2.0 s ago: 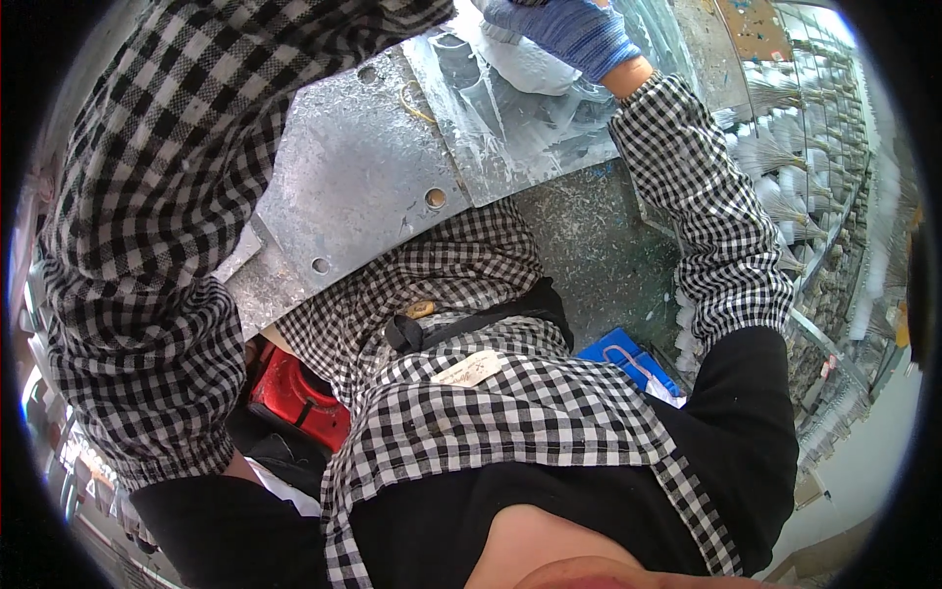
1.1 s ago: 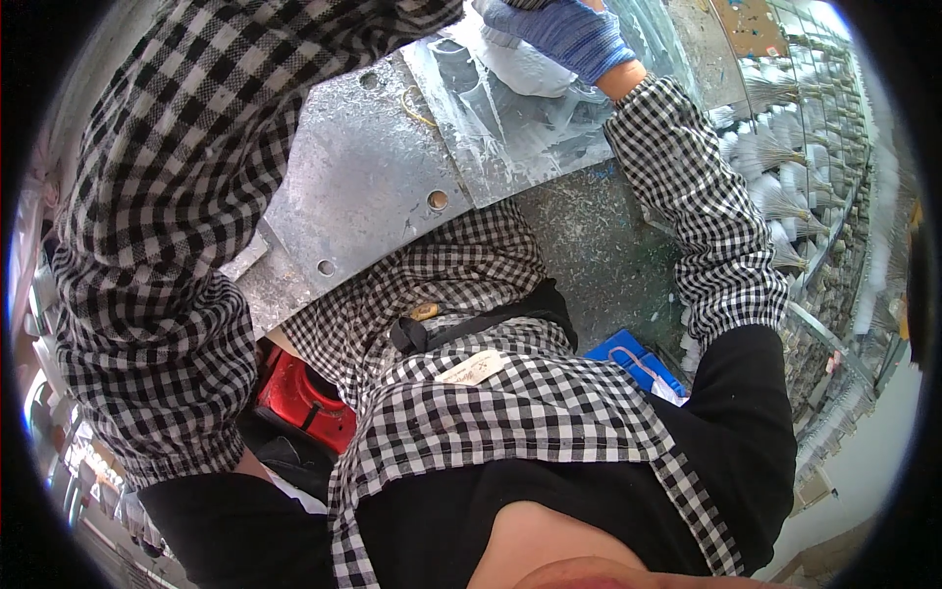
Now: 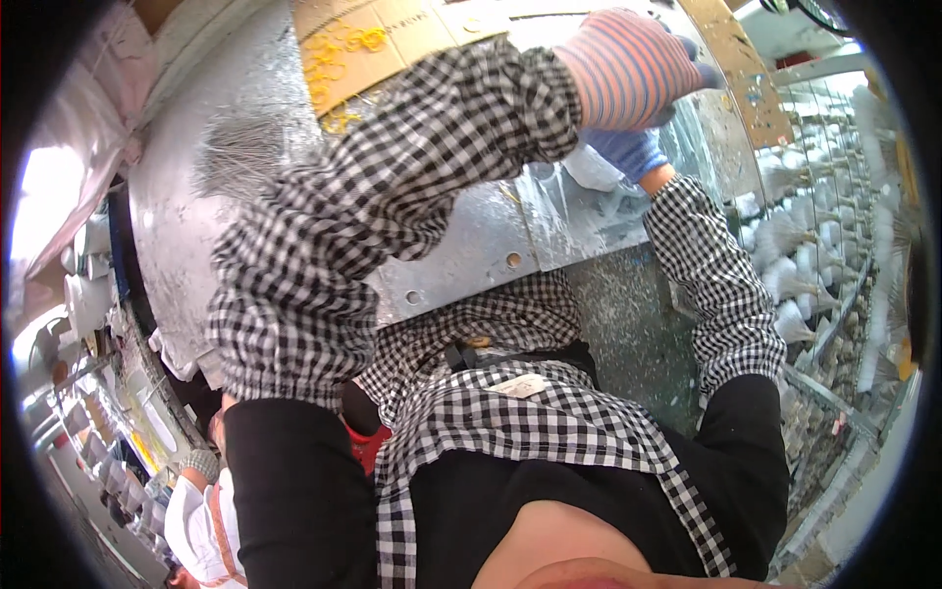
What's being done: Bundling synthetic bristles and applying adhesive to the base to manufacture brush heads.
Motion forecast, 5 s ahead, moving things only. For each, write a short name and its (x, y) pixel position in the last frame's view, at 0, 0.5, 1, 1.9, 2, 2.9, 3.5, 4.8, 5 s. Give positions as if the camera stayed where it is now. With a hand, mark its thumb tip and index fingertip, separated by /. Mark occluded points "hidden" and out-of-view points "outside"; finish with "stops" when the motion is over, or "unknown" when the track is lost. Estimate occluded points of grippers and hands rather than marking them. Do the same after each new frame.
bundle of grey bristles: (555, 141) (507, 183) (283, 242) (345, 276) (355, 267) (322, 351) (309, 390) (343, 378) (334, 383)
left hand: (650, 92)/(668, 74) (508, 182)/(513, 134) (315, 238)/(313, 220) (386, 242)/(390, 212) (387, 249)/(389, 219) (377, 255)/(369, 236) (280, 385)/(288, 381) (317, 377)/(323, 378) (305, 380)/(314, 377)
right hand: (578, 125)/(574, 92) (446, 193)/(423, 150) (357, 88)/(361, 82) (332, 238)/(308, 111) (335, 215)/(327, 97) (280, 340)/(232, 316) (397, 264)/(396, 249) (419, 272)/(416, 262) (418, 272)/(416, 262)

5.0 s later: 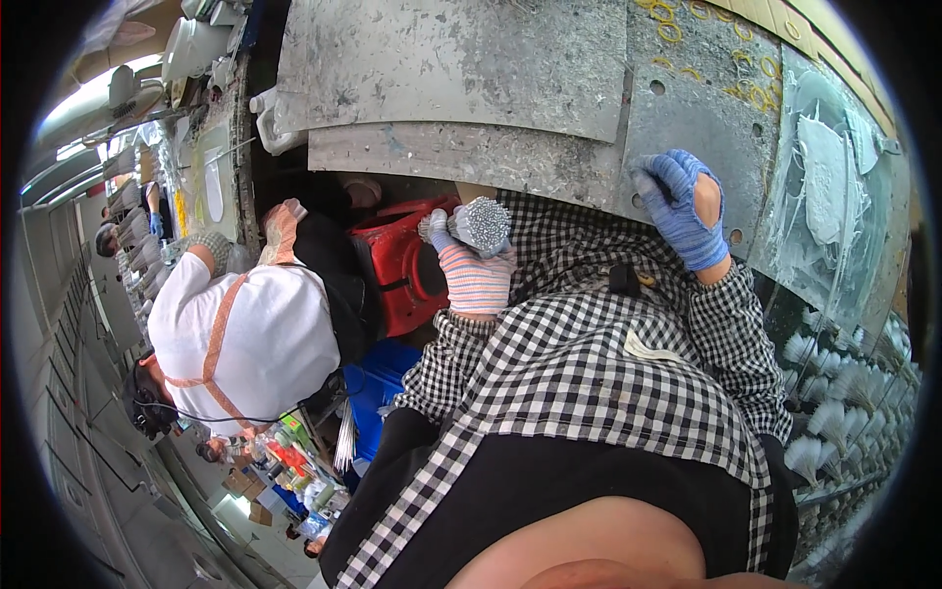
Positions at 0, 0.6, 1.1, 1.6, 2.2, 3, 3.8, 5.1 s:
bundle of grey bristles: (474, 227) (532, 72) (479, 122) (452, 236) (458, 233) (462, 220) (606, 117) (658, 129)
yellow rubber band: hidden (479, 19) (383, 92) hidden hidden (396, 213) (584, 60) (643, 41)
left hand: (442, 207)/(457, 208) (547, 62)/(574, 61) (431, 92)/(476, 77) (431, 224)/(457, 225) (430, 223)/(457, 219) (452, 207)/(455, 199) (639, 135)/(636, 113) (667, 121)/(666, 105)
right hand: (644, 178)/(649, 168) (702, 175)/(695, 152) (731, 202)/(730, 183) (646, 182)/(652, 170) (652, 188)/(656, 175) (651, 182)/(659, 172) (662, 218)/(664, 200) (689, 201)/(692, 182)

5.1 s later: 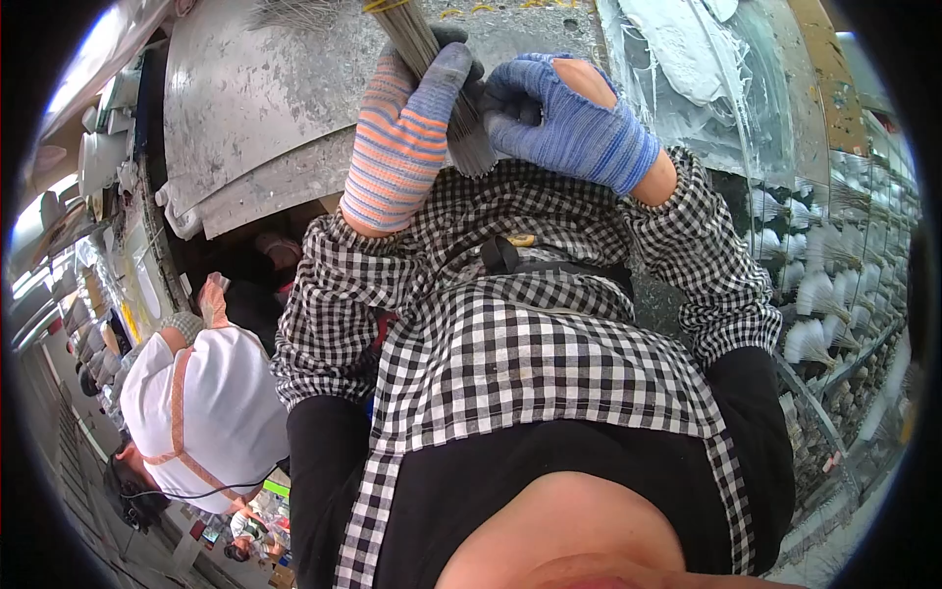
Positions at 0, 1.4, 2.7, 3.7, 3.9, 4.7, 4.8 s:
bundle of grey bristles: (434, 71) (458, 125) outside (732, 58) (727, 68) hidden hidden
yellow rubber band: (387, 4) hidden outside hidden hidden hidden hidden
left hand: (438, 58)/(444, 47) (455, 105)/(480, 102) outside unknown
right hand: (495, 119)/(498, 102) (526, 107)/(529, 101) (632, 93)/(642, 56) (697, 69)/(709, 63) (693, 75)/(705, 66) (691, 87)/(703, 66) (687, 87)/(701, 66)

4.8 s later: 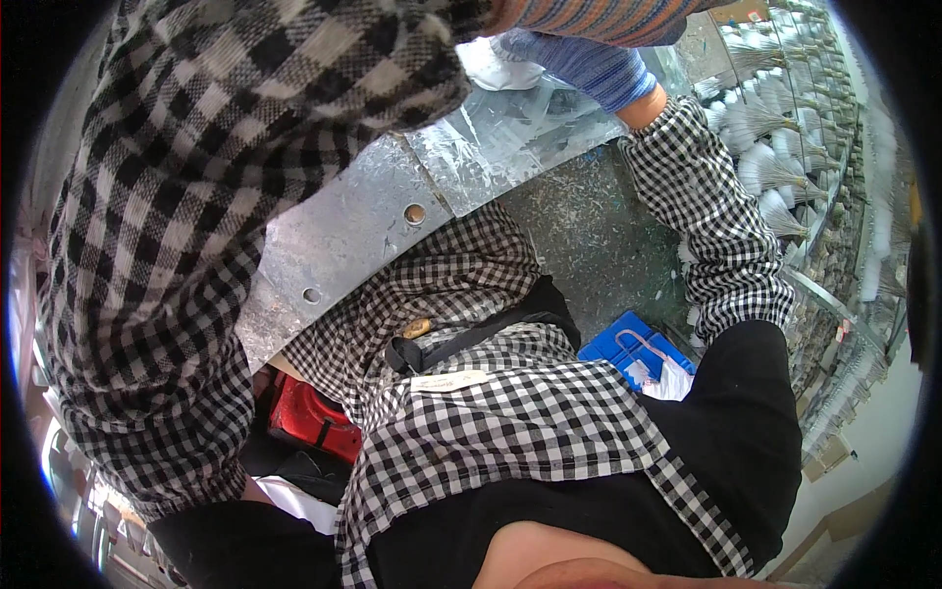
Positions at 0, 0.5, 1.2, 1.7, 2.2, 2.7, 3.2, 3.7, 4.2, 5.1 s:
bundle of grey bristles: hidden hidden (460, 223) (513, 268) (510, 266) (486, 161) outside (417, 14) (418, 19) (408, 201)
left hand: outside outside (498, 252)/(495, 211) (511, 292)/(529, 250) (508, 285)/(523, 243) (460, 182)/(453, 155) (411, 42)/(406, 7) outside outside unknown
right hand: (511, 56)/(516, 20) (506, 47)/(505, 5) (472, 220)/(441, 216) (498, 307)/(492, 251) (499, 302)/(493, 247) (510, 151)/(516, 117) outside outside outside outside

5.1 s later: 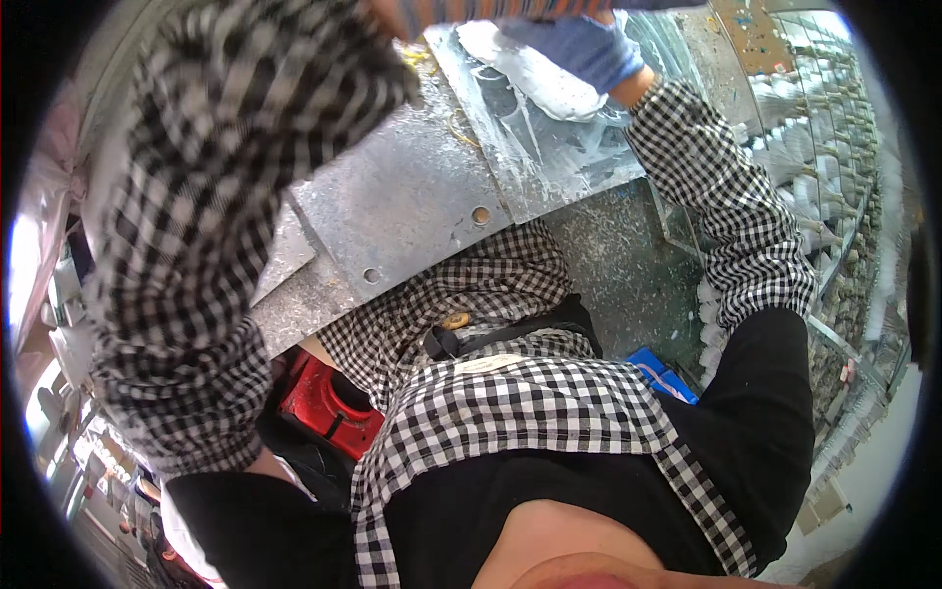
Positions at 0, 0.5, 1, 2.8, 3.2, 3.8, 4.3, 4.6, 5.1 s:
bundle of grey bristles: (490, 188) (472, 285) (499, 290) (568, 282) (562, 275) (567, 275) (577, 230) (580, 224) (563, 36)
yellow rubber band: hidden (518, 344) hidden hidden hidden hidden hidden (578, 272) hidden
left hand: outside (427, 246)/(482, 208) (538, 298)/(527, 272) (600, 296)/(594, 283) (600, 293)/(591, 281) (602, 306)/(596, 279) (586, 259)/(602, 239) (583, 200)/(598, 223) unknown
right hand: (513, 30)/outside (460, 254)/(415, 259) (571, 264)/(561, 254) (548, 303)/(549, 267) (547, 303)/(548, 266) (547, 300)/(546, 270) (579, 291)/(571, 274) (624, 177)/(615, 148) (535, 9)/(547, 15)

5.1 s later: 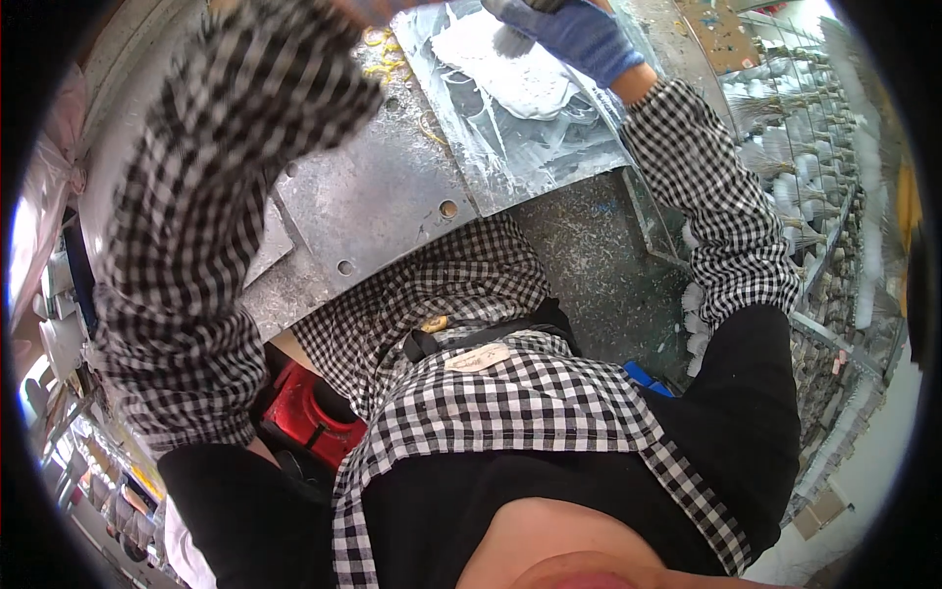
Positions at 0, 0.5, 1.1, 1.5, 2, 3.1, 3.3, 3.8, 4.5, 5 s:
bundle of grey bristles: (521, 29) (494, 50) (495, 52) (495, 53) hidden (520, 260) (540, 273) (528, 264) (512, 251) (518, 248)
left hand: outside outside (616, 12)/outside (614, 1)/outside outside (568, 269)/(557, 237) (576, 287)/(564, 272) (566, 281)/(555, 268) (558, 266)/(548, 261) (549, 274)/(539, 212)
right hand: (498, 10)/(511, 17) (478, 25)/(492, 12) (470, 19)/(490, 22) (469, 13)/(484, 7) (483, 11)/(482, 8) (578, 263)/(584, 240) (561, 275)/(563, 250) (540, 284)/(541, 247) (536, 281)/(537, 256) (567, 263)/(573, 241)

